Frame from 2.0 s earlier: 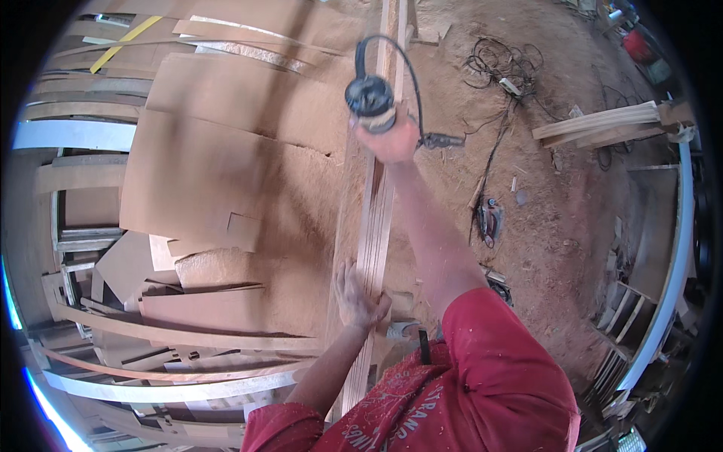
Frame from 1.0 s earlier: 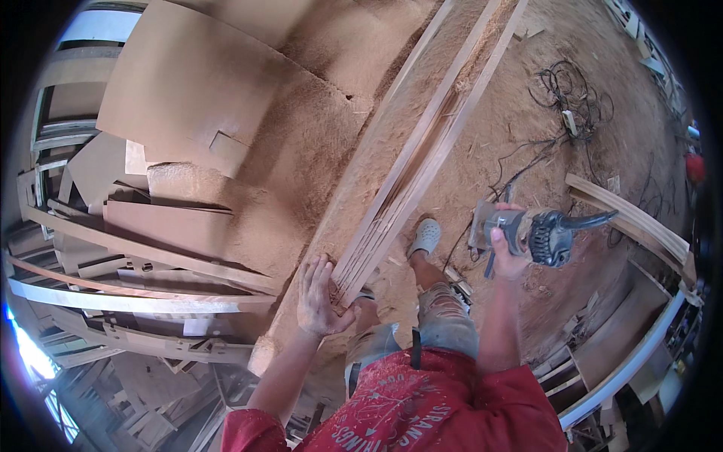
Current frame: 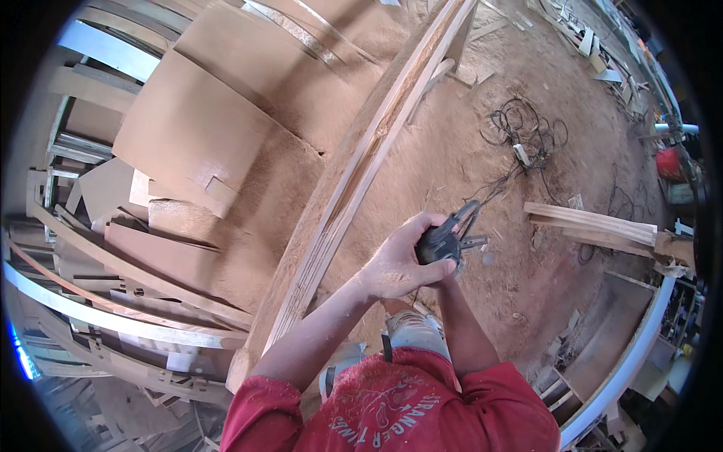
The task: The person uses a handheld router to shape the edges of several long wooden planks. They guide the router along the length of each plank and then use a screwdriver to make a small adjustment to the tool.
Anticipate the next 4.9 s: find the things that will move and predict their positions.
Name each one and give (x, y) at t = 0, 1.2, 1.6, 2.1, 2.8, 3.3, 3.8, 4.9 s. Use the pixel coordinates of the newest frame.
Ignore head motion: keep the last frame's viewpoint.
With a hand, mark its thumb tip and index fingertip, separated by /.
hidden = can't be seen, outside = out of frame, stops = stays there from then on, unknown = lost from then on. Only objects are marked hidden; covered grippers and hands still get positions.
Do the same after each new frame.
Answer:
handheld trim router with edge guide: (441, 244) (602, 223) (645, 186) (666, 159) (666, 96) hidden hidden hidden
left hand: (456, 265)/(448, 224) (413, 270)/(398, 263) (460, 247)/(455, 236) (469, 192)/(459, 198) (481, 99)/(456, 100) (506, 54)/(494, 57) (531, 44)/(518, 48) (597, 50)/(587, 49)
right hand: (405, 260)/(415, 229) (591, 226)/(575, 213) (631, 206)/(615, 193) (652, 182)/(641, 169) (652, 115)/(643, 107) (643, 70)/(638, 69) unknown

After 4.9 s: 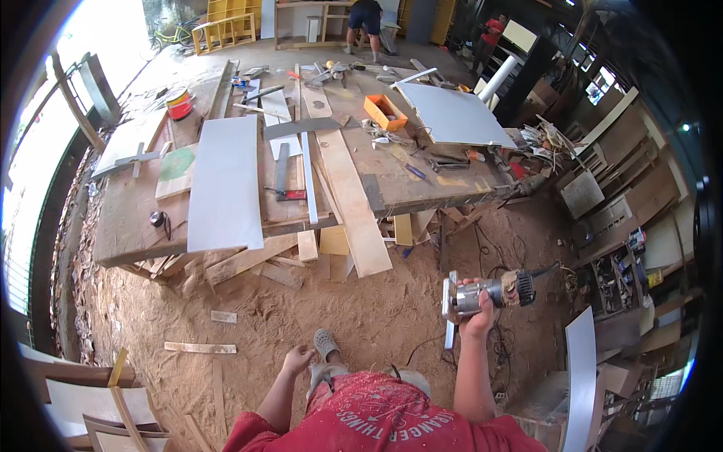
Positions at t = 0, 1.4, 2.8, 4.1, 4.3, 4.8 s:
handheld trim router with edge guide: (486, 295) (400, 167) (408, 154) stops
left hand: (317, 351)/(306, 347) (355, 334)/(340, 343) (328, 224)/(323, 224) (375, 252)/(361, 253) (375, 294)/(363, 303) (355, 332)/(355, 336)
right hand: (485, 293)/(475, 281) (407, 158)/(392, 157) (325, 202)/(319, 191) (413, 245)/(399, 253) (416, 267)/(413, 268) (413, 269)/(415, 269)

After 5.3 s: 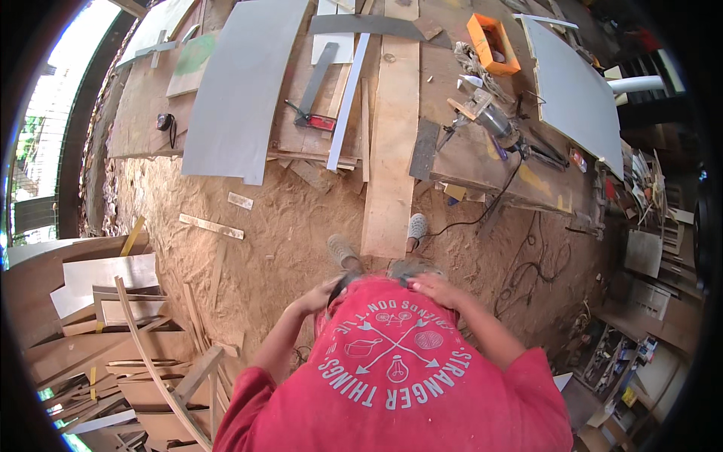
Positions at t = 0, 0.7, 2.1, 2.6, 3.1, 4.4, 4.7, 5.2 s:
handheld trim router with edge guide: (497, 123) (497, 123) (490, 124) (499, 132) (509, 133) (533, 123) stops
screwdriver with purple and red handle: (498, 148) (498, 148) hidden (501, 131) (501, 130) (545, 148) stops
left hand: (344, 290)/(346, 278) (291, 271)/(282, 265) (504, 135)/(485, 130) (485, 137)/(469, 126) (483, 130)/(471, 121) (514, 122)/(501, 109) (513, 124)/(499, 110) (522, 116)/(501, 102)
right hand: (416, 285)/(413, 275) (474, 271)/(481, 264) (492, 146)/(497, 125) (512, 163)/(509, 148) (513, 144)/(504, 135) (556, 157)/(548, 146) (558, 157)/(548, 154) (556, 150)/(550, 173)

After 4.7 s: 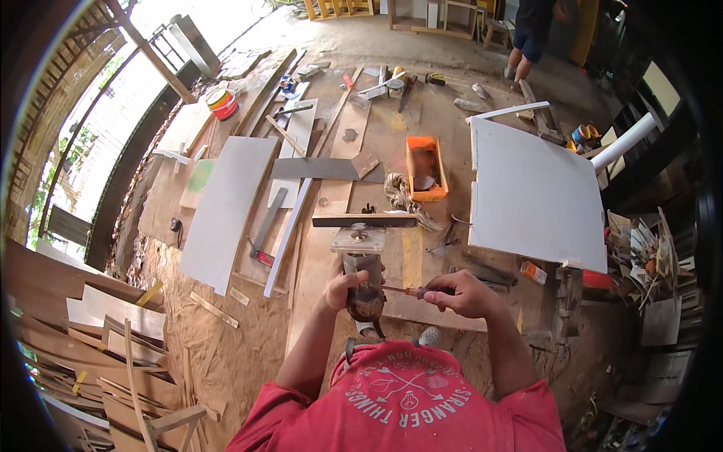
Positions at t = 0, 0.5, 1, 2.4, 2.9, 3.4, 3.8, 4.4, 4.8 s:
handheld trim router with edge guide: (363, 275) (368, 276) (372, 273) (364, 271) (364, 271) (367, 270) (367, 271) (373, 263) (380, 261)
screwdriver with purple and red handle: (417, 293) (421, 289) (426, 276) (417, 278) (417, 281) (418, 284) (420, 281) (422, 277) (426, 278)
left hand: (360, 273)/(373, 255) (376, 263)/(377, 246) (382, 256)/(380, 241) (370, 255)/(374, 240) (371, 257)/(375, 240) (373, 259)/(376, 240) (374, 259)/(377, 238) (381, 254)/(383, 238) (384, 252)/(388, 238)
right hand: (427, 296)/(426, 292) (427, 289)/(426, 312) (432, 280)/(437, 273) (426, 279)/(425, 275) (424, 276)/(425, 287) (423, 279)/(424, 289) (425, 283)/(424, 286) (425, 291)/(428, 278) (400, 298)/(414, 264)

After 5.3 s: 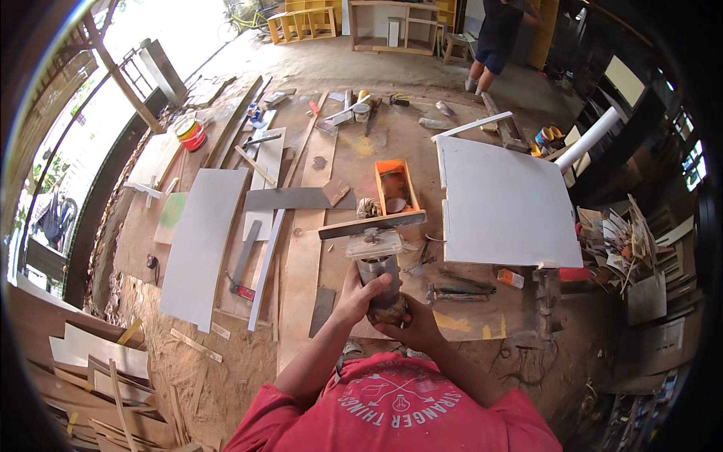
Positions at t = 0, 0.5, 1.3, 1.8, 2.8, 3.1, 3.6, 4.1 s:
handheld trim router with edge guide: (381, 282) (379, 283) (367, 283) (366, 282) (370, 283) stops
screwdriver with purple and red handle: (406, 310) (403, 320) (422, 289) (410, 294) (416, 291) stops
left hand: (383, 276)/(384, 261) (388, 272)/(373, 251) (372, 271)/(374, 253) (366, 266)/(375, 258) (371, 269)/(379, 256) (371, 267)/(380, 258) (375, 271)/(381, 255) (380, 274)/(382, 256)
right hand: (376, 332)/(385, 302) (373, 328)/(391, 298) (419, 308)/(422, 288) (412, 308)/(416, 294) (424, 304)/(423, 285) (426, 304)/(426, 284) (427, 304)/(426, 286) (433, 303)/(434, 289)

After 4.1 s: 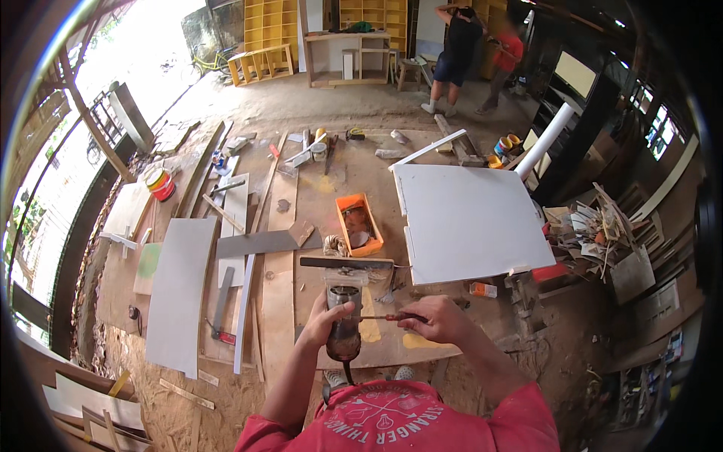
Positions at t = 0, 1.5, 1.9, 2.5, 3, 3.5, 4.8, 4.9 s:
handheld trim router with edge guide: (343, 318) (341, 323) (349, 328) (351, 327) (348, 325) (348, 323) (319, 368) (322, 370)
left hand: (350, 304)/(350, 288) (351, 310)/(342, 290) (362, 314)/(352, 294) (367, 314)/(354, 290) (364, 310)/(352, 288) (364, 310)/(351, 287) (306, 362)/(292, 358) (298, 366)/(296, 359)
right hand: (404, 325)/(403, 312) (381, 332)/(388, 323) (386, 331)/(386, 335) (380, 328)/(397, 337) (377, 328)/(392, 331) (372, 325)/(389, 335) (390, 389)/(383, 392) (393, 413)/(373, 409)

